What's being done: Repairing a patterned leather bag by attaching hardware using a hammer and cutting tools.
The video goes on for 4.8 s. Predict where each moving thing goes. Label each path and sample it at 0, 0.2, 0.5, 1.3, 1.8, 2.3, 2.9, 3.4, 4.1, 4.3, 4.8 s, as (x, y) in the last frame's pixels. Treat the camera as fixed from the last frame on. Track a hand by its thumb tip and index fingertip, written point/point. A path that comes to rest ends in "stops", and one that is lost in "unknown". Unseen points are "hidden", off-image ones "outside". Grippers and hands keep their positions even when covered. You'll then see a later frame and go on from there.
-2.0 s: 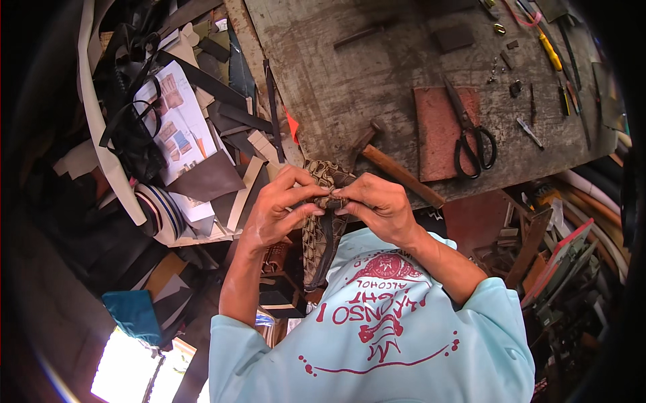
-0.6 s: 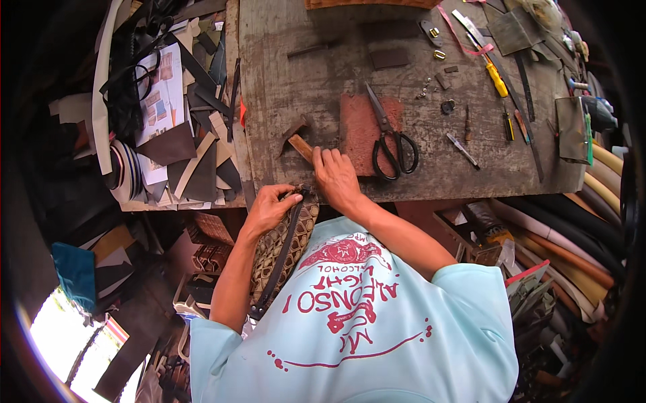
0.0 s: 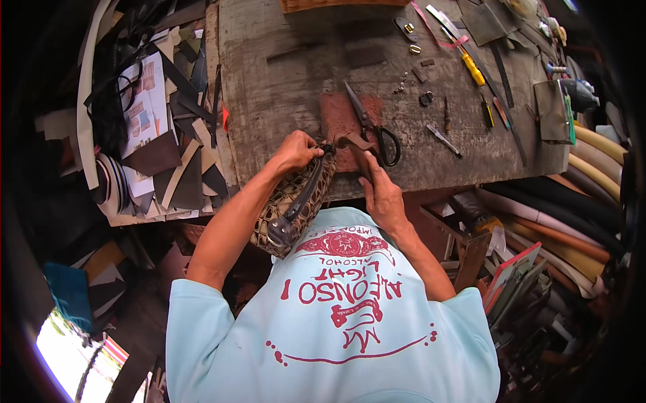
patterned leather bag: (295, 201) (293, 200) (292, 200) (293, 200) (294, 200) (293, 198) (294, 198) (286, 199) (300, 212) stops
wooden-handled hammer: (361, 159) (383, 152) (354, 155) (374, 159) (363, 170) (347, 156) (361, 171) (423, 154) (426, 157) stops
left hand: (323, 152)/(317, 153) (322, 152)/(315, 155) (322, 151)/(314, 155) (322, 151)/(315, 155) (322, 152)/(317, 155) (321, 152)/(317, 156) (323, 150)/(320, 155) (322, 147)/(317, 151) (336, 153)/(332, 154) (339, 153)/(335, 156) (341, 156)/(336, 156)
right hand: (365, 180)/(374, 151) (374, 173)/(397, 144) (363, 180)/(368, 145) (367, 178)/(378, 144) (358, 184)/(365, 154) (356, 177)/(361, 145) (361, 185)/(364, 155) (423, 165)/(430, 145) (378, 128)/(376, 121) (353, 135)/(349, 131) (356, 134)/(350, 130)

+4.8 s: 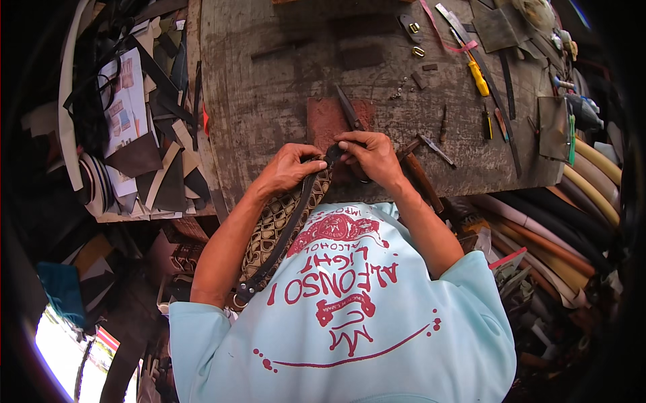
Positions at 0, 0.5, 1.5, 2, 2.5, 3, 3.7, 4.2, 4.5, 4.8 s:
patterned leather bag: (282, 225) (282, 229) (280, 230) (278, 228) (278, 217) (292, 215) (332, 236) (328, 233) stops
left hand: (327, 165)/(323, 163) (326, 166)/(323, 162) (322, 169)/(316, 163) (320, 169)/(317, 160) (316, 148)/(317, 144) (311, 142)/(309, 142) (318, 161)/(310, 157) (320, 166)/(323, 149) (319, 167)/(325, 148) (316, 170)/(325, 149)
right hand: (345, 142)/(339, 135) (339, 151)/(334, 149) (335, 170)/(334, 160) (326, 169)/(333, 151) (322, 160)/(336, 128) (320, 165)/(323, 157) (334, 168)/(335, 158) (332, 167)/(336, 160) (331, 168)/(336, 167) (332, 167)/(334, 168)

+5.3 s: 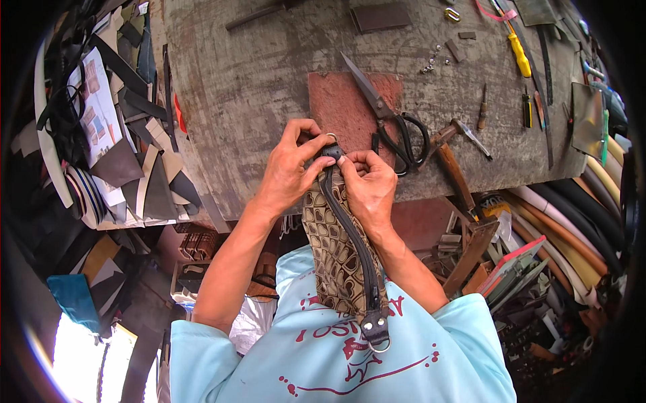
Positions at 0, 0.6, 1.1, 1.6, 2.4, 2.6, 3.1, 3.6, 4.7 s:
patterned leather bag: (341, 244) (343, 243) (346, 242) (349, 244) (358, 244) (356, 243) (356, 241) (359, 239) (346, 229)
left hand: (332, 162)/(332, 139) (326, 165)/(320, 138) (323, 162)/(315, 155) (327, 165)/(316, 155) (327, 163)/(320, 148) (325, 162)/(326, 149) (325, 165)/(332, 154) (319, 179)/(329, 153) (309, 172)/(324, 155)
right hand: (344, 158)/(348, 159) (354, 171)/(342, 154) (349, 160)/(344, 151) (342, 164)/(344, 148) (350, 164)/(343, 149) (354, 166)/(343, 147) (353, 176)/(343, 155) (358, 165)/(351, 147) (450, 113)/(455, 113)

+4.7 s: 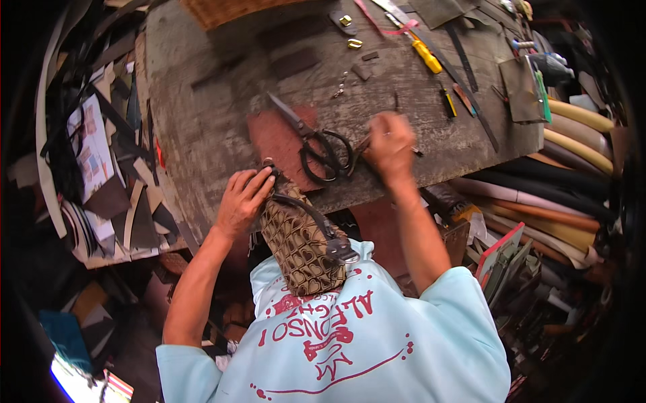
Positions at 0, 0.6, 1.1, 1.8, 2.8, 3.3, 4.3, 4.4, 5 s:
patterned leather bag: (301, 237) (314, 237) (316, 239) (304, 239) (308, 233) stops
wooden-handled hammer: (367, 157) (367, 157) (367, 157) (367, 157) (352, 176) (362, 203) (309, 182) (303, 182) (302, 179)
small metal hole punch: (396, 104) (291, 170) (285, 171) hidden (279, 160) (286, 162) (272, 163) (262, 154) (252, 153)
left hand: (265, 192)/(273, 175) (275, 191)/(282, 173) (278, 190)/(282, 172) (278, 175)/(280, 162) (280, 167)/(280, 156) (281, 169)/(282, 158) (280, 169)/(277, 160) (277, 162)/(269, 155) (267, 157)/(264, 151)
right hand: (372, 123)/(377, 123) (309, 177)/(309, 167) (301, 180)/(302, 173) (278, 175)/(272, 161) (363, 212)/(358, 181) (354, 221)/(342, 205) (337, 205)/(311, 179) (331, 207)/(307, 180) (328, 205)/(306, 176)

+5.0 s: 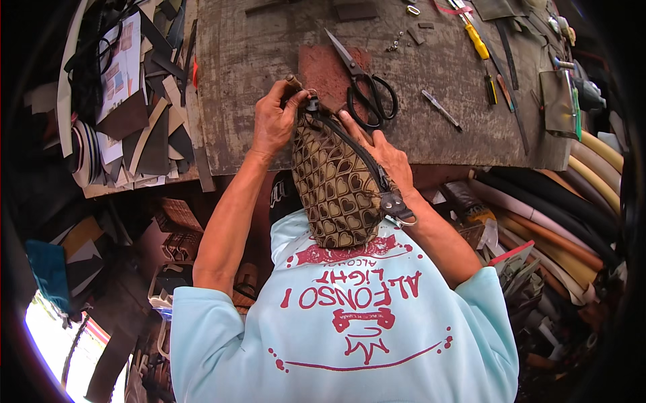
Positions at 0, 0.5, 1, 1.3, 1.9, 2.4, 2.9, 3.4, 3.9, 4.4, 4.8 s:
patterned leather bag: (337, 181) (338, 181) (339, 183) (337, 182) (338, 181) (335, 182) (342, 189) (303, 170) (203, 90) (208, 77) (234, 61)
wooden-handled hammer: (338, 121) (338, 120) (398, 124) (408, 105) (359, 107) (437, 94) (445, 97) stops
small metal hole punch: (293, 83) (297, 83) (309, 96) (311, 98) (309, 95) (309, 96) (289, 92) (248, 85) (268, 94) hidden hidden
left hand: (306, 91)/(303, 87) (309, 97)/(305, 89) (312, 110)/(313, 92) (310, 112)/(313, 91) (312, 112)/(315, 96) (310, 114)/(312, 96) (306, 112)/(300, 109) (277, 93)/(268, 75) (248, 90)/(231, 59) (276, 70)/(267, 41) (281, 43)/(277, 20)
right hand: (360, 155)/(347, 114) (359, 158)/(347, 114) (389, 149)/(380, 112) (400, 149)/(402, 103) (389, 144)/(375, 109) (439, 114)/(439, 82) (318, 107)/(312, 93) (305, 112)/(295, 90) (289, 94)/(279, 71) (305, 74)/(295, 52) (299, 54)/(296, 47)

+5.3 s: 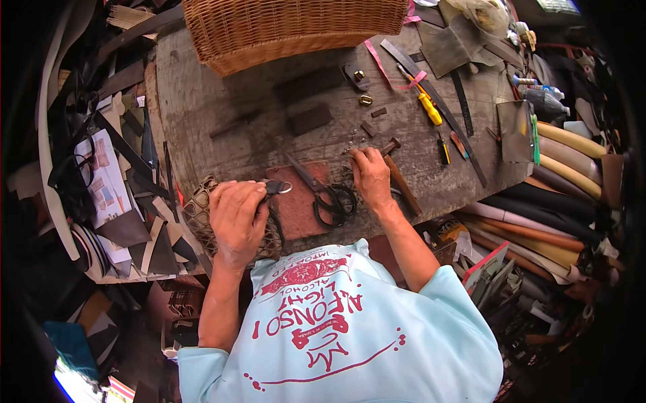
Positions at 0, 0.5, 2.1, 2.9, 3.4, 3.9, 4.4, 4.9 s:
patterned leather bag: (227, 217) (223, 217) (221, 212) (226, 238) (239, 245) stops
left hand: (258, 200)/(263, 191) (277, 216)/(276, 208) (278, 212)/(278, 201) (276, 207)/(272, 196) (271, 193)/(267, 187) stops
right hand: (355, 161)/(353, 152) (318, 174)/(314, 168) (299, 212)/(286, 190) (283, 206)/(283, 200) (283, 189)/(286, 181) stops

